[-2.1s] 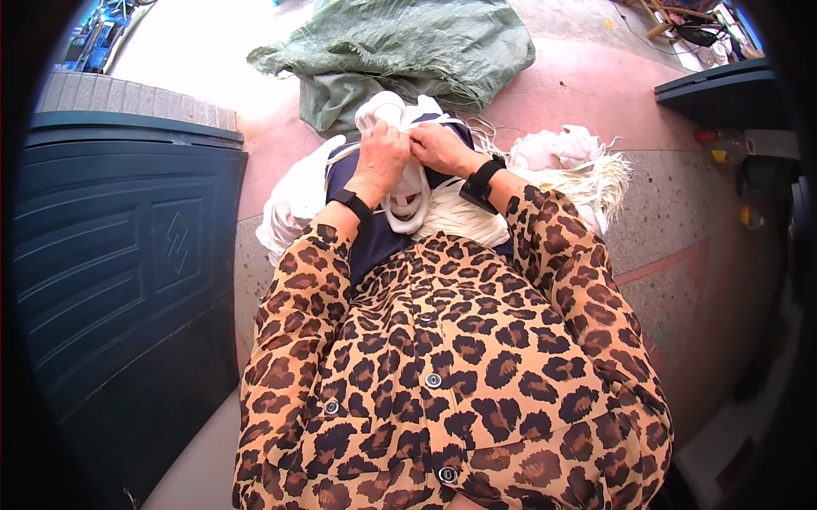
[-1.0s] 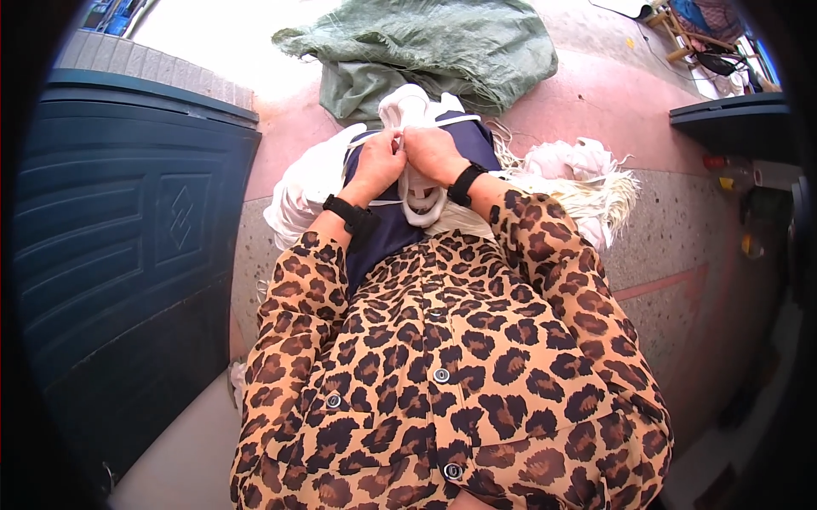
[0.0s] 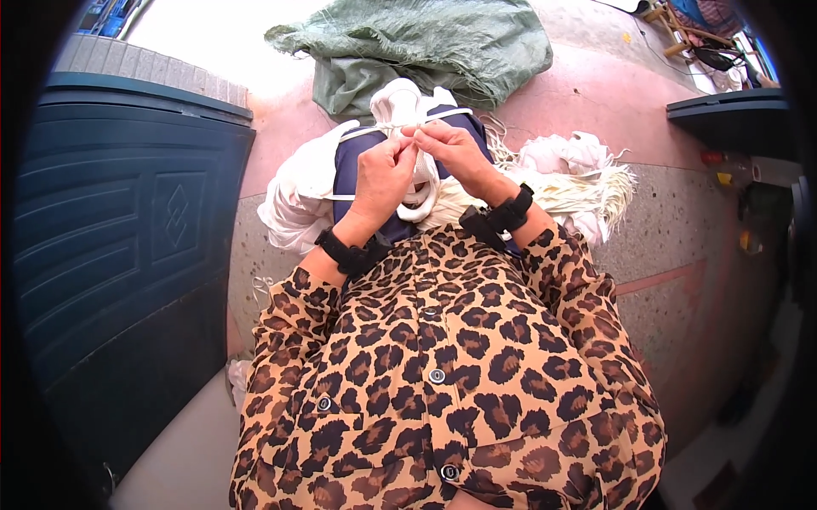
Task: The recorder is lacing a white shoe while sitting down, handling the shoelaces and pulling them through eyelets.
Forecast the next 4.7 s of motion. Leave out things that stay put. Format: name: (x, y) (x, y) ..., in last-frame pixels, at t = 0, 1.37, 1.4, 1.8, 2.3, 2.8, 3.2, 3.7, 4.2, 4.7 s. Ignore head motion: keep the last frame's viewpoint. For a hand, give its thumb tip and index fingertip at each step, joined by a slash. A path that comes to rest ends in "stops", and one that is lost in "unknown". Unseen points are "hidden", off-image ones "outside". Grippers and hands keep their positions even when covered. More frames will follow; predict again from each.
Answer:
flat cream shoelace: (408, 130) (461, 76) (464, 76) (477, 53) (450, 59) (411, 119) (406, 129) stops
left hand: (417, 146)/(414, 144) (419, 109)/(423, 103) (422, 111)/(423, 107) (432, 115)/(429, 110) (422, 99)/(427, 94) (135, 136)/(132, 153) (273, 141)/(278, 150) (383, 145)/(384, 150) (387, 139)/(383, 145) (403, 151)/(385, 146)
right hand: (417, 135)/(402, 134) outside outside unknown

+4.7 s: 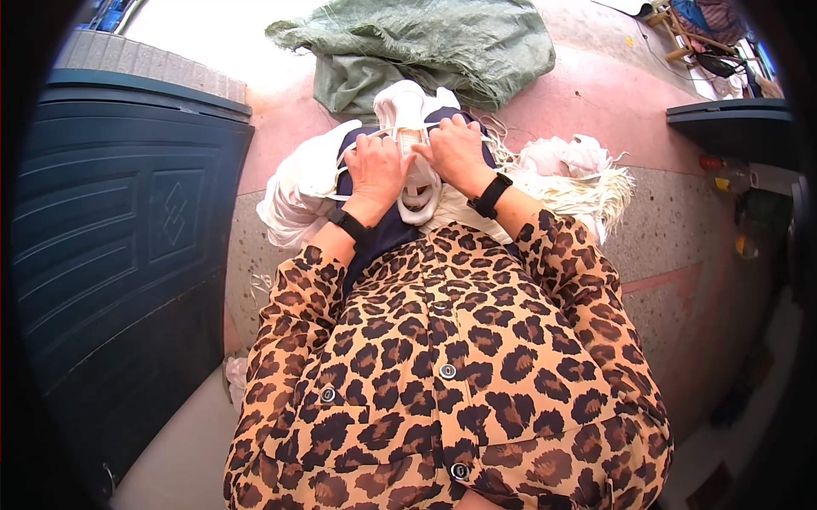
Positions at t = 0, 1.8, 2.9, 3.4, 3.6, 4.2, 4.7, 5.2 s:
flat cream shoelace: (408, 130) (426, 131) (432, 111) (454, 100) (446, 98) (411, 137) stops
left hand: (407, 153)/(389, 148) (382, 127)/(381, 121) (383, 128)/(378, 122) (443, 136)/(447, 133) (425, 119)/(425, 124) (154, 119)/(162, 118) (386, 161)/(388, 159) (385, 152)/(384, 155)
right hand: (434, 147)/(438, 145) (603, 55)/(594, 63) unknown

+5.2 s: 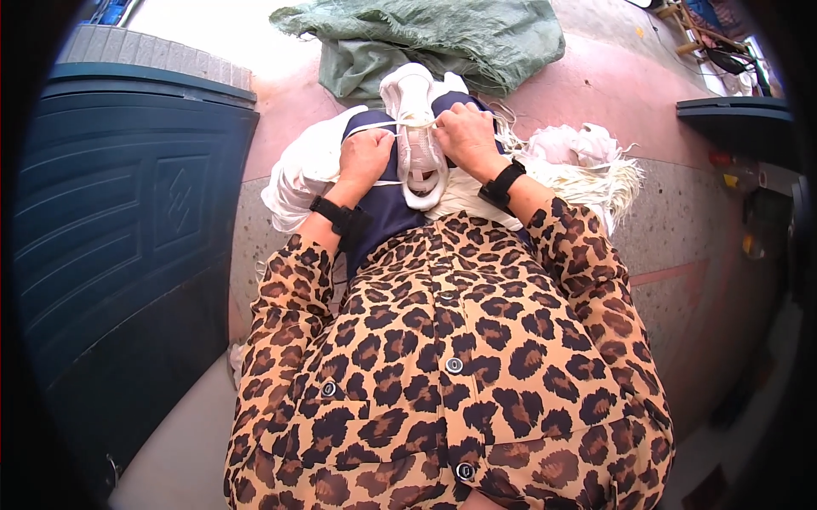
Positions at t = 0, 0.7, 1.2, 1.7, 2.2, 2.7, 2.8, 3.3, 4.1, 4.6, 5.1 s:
flat cream shoelace: (414, 122) (415, 122) (431, 119) (444, 113) (453, 123) (415, 121) (409, 121) (404, 124) (413, 128) (436, 127) (445, 126)
left hand: (390, 135)/(390, 139) (406, 148)/(395, 145) (417, 124)/(415, 119) (437, 108)/(433, 104) (402, 125)/(399, 117) (386, 121)/(385, 121) (385, 119)/(384, 121) (392, 130)/(388, 132) (371, 111)/(377, 104) (393, 112)/(398, 107) (416, 126)/(418, 132)
right hand: (439, 129)/(443, 127) (444, 141)/(450, 137) (444, 138)/(444, 138) (479, 60)/(470, 61) unknown

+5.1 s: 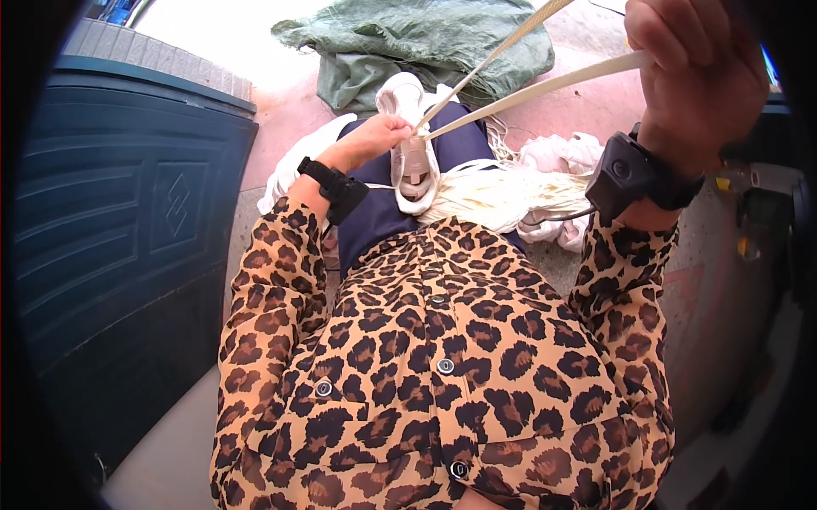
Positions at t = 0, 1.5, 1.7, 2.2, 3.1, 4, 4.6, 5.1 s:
flat cream shoelace: (437, 124) (409, 132) (412, 132) (413, 136) (418, 129) (407, 141) (407, 137) (409, 132)
left hand: (410, 133)/(412, 140) (397, 150)/(391, 151) (406, 144)/(398, 148) (414, 143)/(412, 149) (408, 145)/(393, 153) (423, 170)/(416, 172) (390, 152)/(392, 141) (400, 145)/(399, 129)

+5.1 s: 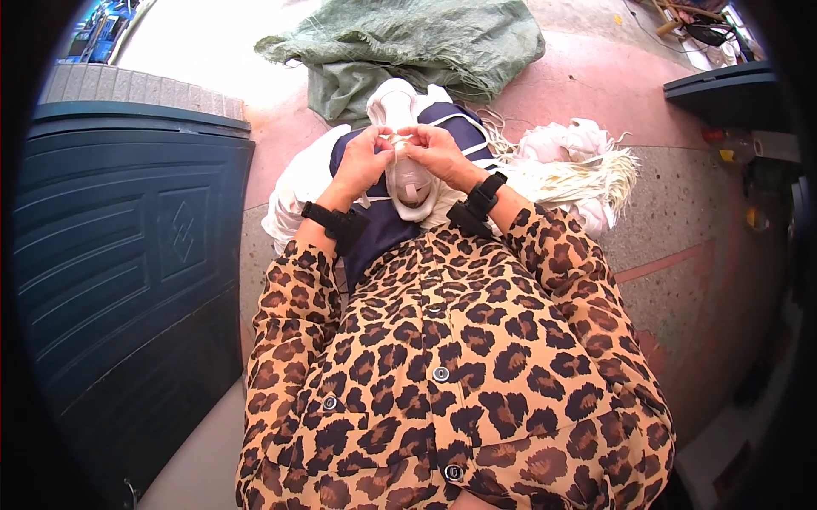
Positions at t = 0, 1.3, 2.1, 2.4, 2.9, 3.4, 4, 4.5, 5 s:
flat cream shoelace: (400, 138) (404, 153) (391, 152) (395, 151) (396, 152) (401, 148) (396, 151) (392, 149) (398, 151)
left hand: (392, 152)/(389, 136) (169, 226)/(173, 225) (364, 172)/(356, 158) (371, 173)/(363, 158) (379, 160)/(374, 166) (354, 159)/(339, 167) (161, 178)/(168, 169) (347, 169)/(347, 161) (384, 162)/(378, 160)
right hand: (402, 149)/(398, 135) (633, 165)/(630, 162) (416, 151)/(403, 141) (421, 157)/(410, 147) (424, 158)/(416, 150) (420, 129)/(423, 119) (435, 165)/(433, 163) (423, 152)/(416, 147) (427, 155)/(421, 145)

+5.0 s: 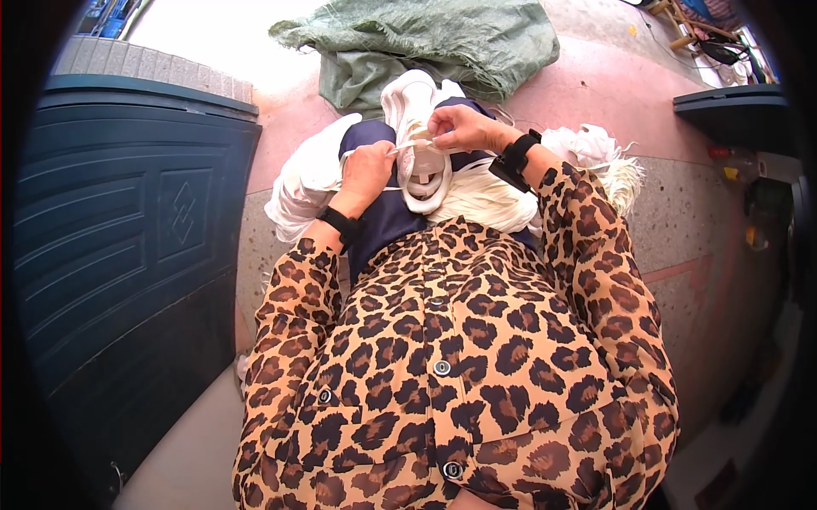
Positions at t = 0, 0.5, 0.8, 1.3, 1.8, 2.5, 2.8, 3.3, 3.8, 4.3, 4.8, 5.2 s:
flat cream shoelace: (411, 142) (410, 141) (414, 140) (412, 142) (417, 141) (416, 139) (421, 133) (416, 133) (445, 124) (425, 121) (452, 133) (418, 134)
left hand: (396, 151)/(390, 149) (371, 149)/(351, 153) (388, 148)/(372, 154) (377, 147)/(364, 158) (206, 121)/(212, 117) (393, 154)/(390, 157) (412, 153)/(405, 154) (392, 157)/(387, 155) (450, 120)/(451, 104) (439, 99)/(429, 81) (416, 114)/(418, 94) (391, 143)/(393, 118)
right hand: (440, 148)/(435, 137) (427, 136)/(427, 127) (430, 138)/(432, 133) (427, 141)/(429, 136) (458, 163)/(457, 166) (445, 149)/(447, 152) (441, 148)/(452, 148) (455, 141)/(456, 139) (450, 145)/(450, 143) (435, 144)/(437, 145) (649, 35)/(640, 27) (462, 82)/(455, 98)

